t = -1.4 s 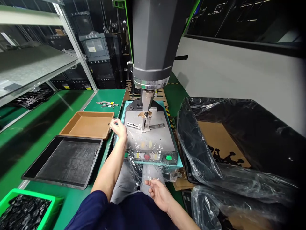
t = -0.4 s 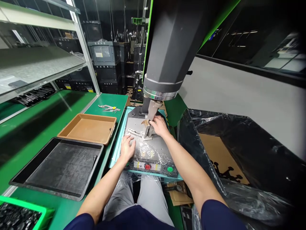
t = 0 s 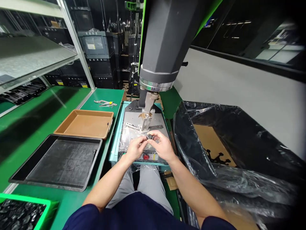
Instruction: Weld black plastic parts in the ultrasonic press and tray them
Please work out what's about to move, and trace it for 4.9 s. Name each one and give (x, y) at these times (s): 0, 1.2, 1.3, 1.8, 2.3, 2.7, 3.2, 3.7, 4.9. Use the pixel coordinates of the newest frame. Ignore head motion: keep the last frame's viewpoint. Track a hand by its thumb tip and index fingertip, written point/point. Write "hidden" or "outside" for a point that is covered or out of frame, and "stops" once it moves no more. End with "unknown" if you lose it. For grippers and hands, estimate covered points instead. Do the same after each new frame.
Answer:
black plastic stalk with round head: (150, 137) (148, 154) (148, 154) (143, 154) (137, 184) (134, 184) (136, 185) (133, 185) outside
left hand: (148, 142)/(150, 141) (145, 155)/(149, 153) (144, 155)/(149, 152) (141, 156)/(145, 154) (135, 187)/(138, 185) (135, 189)/(136, 186) (137, 191)/(136, 184) (135, 190)/(132, 184) outside
right hand: (149, 139)/(149, 135) (148, 147)/(145, 150) (148, 148)/(144, 149) (144, 155)/(141, 149) (138, 171)/(135, 174) (136, 191)/(133, 186) (137, 185)/(133, 187) (135, 185)/(130, 185) outside/(111, 225)

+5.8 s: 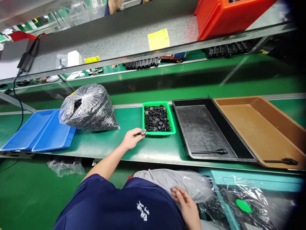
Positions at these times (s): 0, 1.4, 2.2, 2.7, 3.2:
black plastic stalk with round head: (141, 133) outside outside outside outside
black plastic stalk with round head: (212, 152) (240, 154) (261, 193) (255, 200) (222, 138)
left hand: (145, 135)/(146, 134) (248, 168)/(243, 164) (291, 220)/(290, 221) (277, 219)/(280, 222) (226, 146)/(224, 144)
right hand: (177, 190)/(175, 187) (269, 229)/(258, 213) outside/(292, 217) outside/(279, 215) outside

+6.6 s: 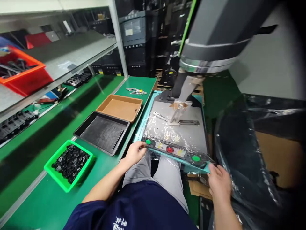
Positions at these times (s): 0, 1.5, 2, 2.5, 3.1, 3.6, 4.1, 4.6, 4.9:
small black plastic cap: hidden (75, 164) (85, 156) (143, 143) (149, 149) (152, 152) (152, 151) (154, 150) (155, 146)
left hand: (143, 148)/(146, 146) (78, 165)/(77, 162) (81, 155)/(83, 153) (143, 147)/(141, 141) (149, 153)/(149, 146) (151, 157)/(152, 148) (152, 153)/(153, 147) (155, 151)/(155, 145) (156, 145)/(156, 141)

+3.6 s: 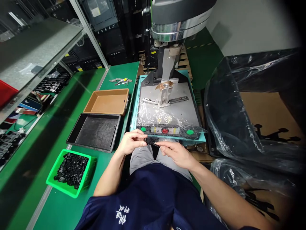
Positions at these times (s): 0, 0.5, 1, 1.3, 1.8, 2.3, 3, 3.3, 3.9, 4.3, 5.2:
black plastic stalk with round head: (154, 142) (155, 141) (155, 141) (157, 138) (160, 133) (165, 129) (163, 91) stops
small black plastic cap: (148, 140) (149, 138) (150, 137) (152, 133) (156, 129) (162, 125) (166, 84) (166, 83) (166, 83) stops
left hand: (147, 146)/(147, 137) (148, 141)/(148, 135) (150, 138)/(150, 133) (151, 132)/(151, 128) (157, 132)/(157, 131) (165, 127)/(163, 124) (167, 86)/(165, 83) (166, 84)/(165, 84) (166, 83)/(167, 84) (162, 85)/(166, 84) (153, 118)/(153, 111)
right hand: (161, 146)/(154, 145) (163, 146)/(156, 142) (163, 144)/(157, 139) (166, 141)/(161, 136) (170, 140)/(165, 134) (174, 136)/(171, 131) (191, 120)/(193, 115) (195, 121)/(195, 116) (200, 119)/(200, 114) (200, 118)/(200, 114) (192, 126)/(190, 126)

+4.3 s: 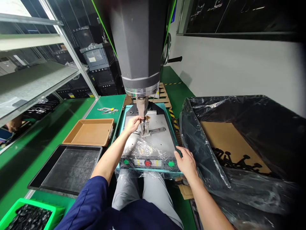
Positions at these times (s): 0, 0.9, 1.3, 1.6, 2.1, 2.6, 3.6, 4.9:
clear plastic film sheet: (149, 155) (147, 158) (139, 155) (136, 157) (138, 156) (145, 142) (146, 132) (147, 139)
left hand: (140, 120)/(144, 120) (136, 149)/(136, 142) (129, 146)/(126, 140) (124, 147)/(122, 146) (133, 143)/(132, 140) (138, 122)/(134, 127) (130, 104)/(130, 106) (123, 165)/(119, 161)
right hand: (175, 151)/(175, 147) (170, 159)/(169, 159) (148, 151)/(150, 150) (151, 155)/(152, 156) (145, 141)/(141, 140) (151, 121)/(153, 126) (154, 107)/(158, 110) (176, 171)/(181, 168)

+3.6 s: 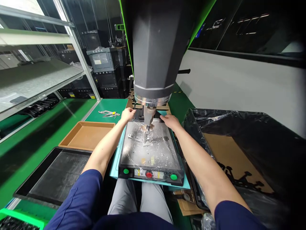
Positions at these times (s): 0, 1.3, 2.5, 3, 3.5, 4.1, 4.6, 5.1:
black plastic stalk with round head: (146, 132) (146, 132) (146, 132) (146, 132) (146, 132) (146, 132) (146, 133) (139, 171)
small black plastic cap: (148, 128) (148, 128) (148, 128) (148, 128) (148, 128) (148, 128) (147, 128) (138, 170)
clear plastic film sheet: (148, 141) (149, 148) (147, 156) (147, 177) (147, 192) (141, 184) (133, 188) (119, 222)
left hand: (135, 110)/(134, 112) (122, 174)/(118, 169) (131, 175)/(134, 169) (123, 184)/(123, 175) (126, 195)/(126, 187) (123, 195)/(125, 192) (124, 191)/(127, 190) (135, 178)/(139, 174)
right hand: (160, 115)/(163, 119) (179, 186)/(184, 182) (175, 171)/(177, 168) (180, 198)/(182, 197) (179, 223)/(182, 225) (151, 137)/(152, 132) (148, 129)/(149, 129) (131, 179)/(135, 172)

